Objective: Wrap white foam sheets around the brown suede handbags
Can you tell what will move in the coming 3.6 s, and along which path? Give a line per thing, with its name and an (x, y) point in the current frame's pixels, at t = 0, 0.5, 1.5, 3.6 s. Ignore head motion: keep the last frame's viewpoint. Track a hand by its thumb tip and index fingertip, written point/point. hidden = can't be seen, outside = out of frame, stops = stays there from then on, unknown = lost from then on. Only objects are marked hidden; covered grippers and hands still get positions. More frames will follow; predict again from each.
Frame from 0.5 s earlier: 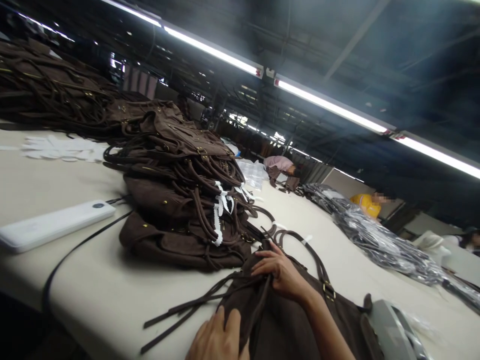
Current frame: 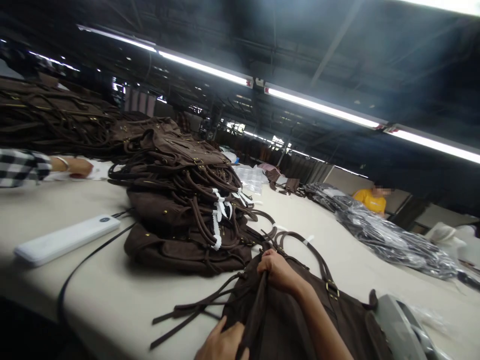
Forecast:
brown suede handbag: (296, 320) (292, 327) (296, 329) (295, 310)
right hand: (269, 278)/(265, 284) (265, 315)/(248, 328) (257, 342)/(262, 348) (258, 256)/(268, 275)

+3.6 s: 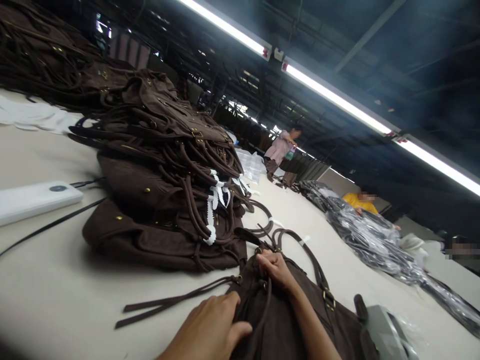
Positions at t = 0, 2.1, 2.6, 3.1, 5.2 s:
brown suede handbag: (296, 325) (285, 323) (283, 296) (291, 329) outside
right hand: (257, 257)/(266, 278) (244, 255)/(251, 262) (238, 244)/(247, 243) (258, 234)/(256, 239) outside

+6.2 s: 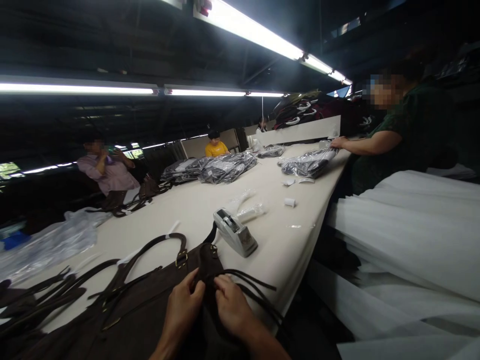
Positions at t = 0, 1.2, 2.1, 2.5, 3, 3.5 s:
brown suede handbag: (150, 322) (138, 323) (133, 343) outside (131, 357) outside
left hand: (200, 281)/(202, 271) (204, 299)/(205, 273) (214, 327)/(205, 316) (211, 329)/(210, 315) (212, 314)/(214, 296) (213, 314)/(226, 312)
right hand: (220, 294)/(207, 289) (201, 265)/(203, 265) (199, 261)/(203, 274) (219, 300)/(219, 306) (214, 331)/(212, 334) (219, 324)/(218, 317)

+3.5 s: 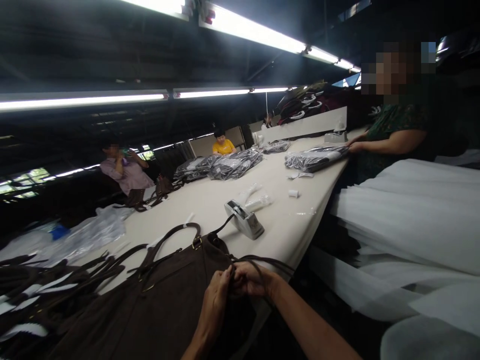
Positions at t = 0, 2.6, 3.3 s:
brown suede handbag: (165, 305) (176, 325) (167, 341)
left hand: (229, 271)/(238, 273) outside outside/(103, 352)
right hand: (233, 281)/(232, 277) (198, 264)/(212, 267) (200, 277)/(209, 255)

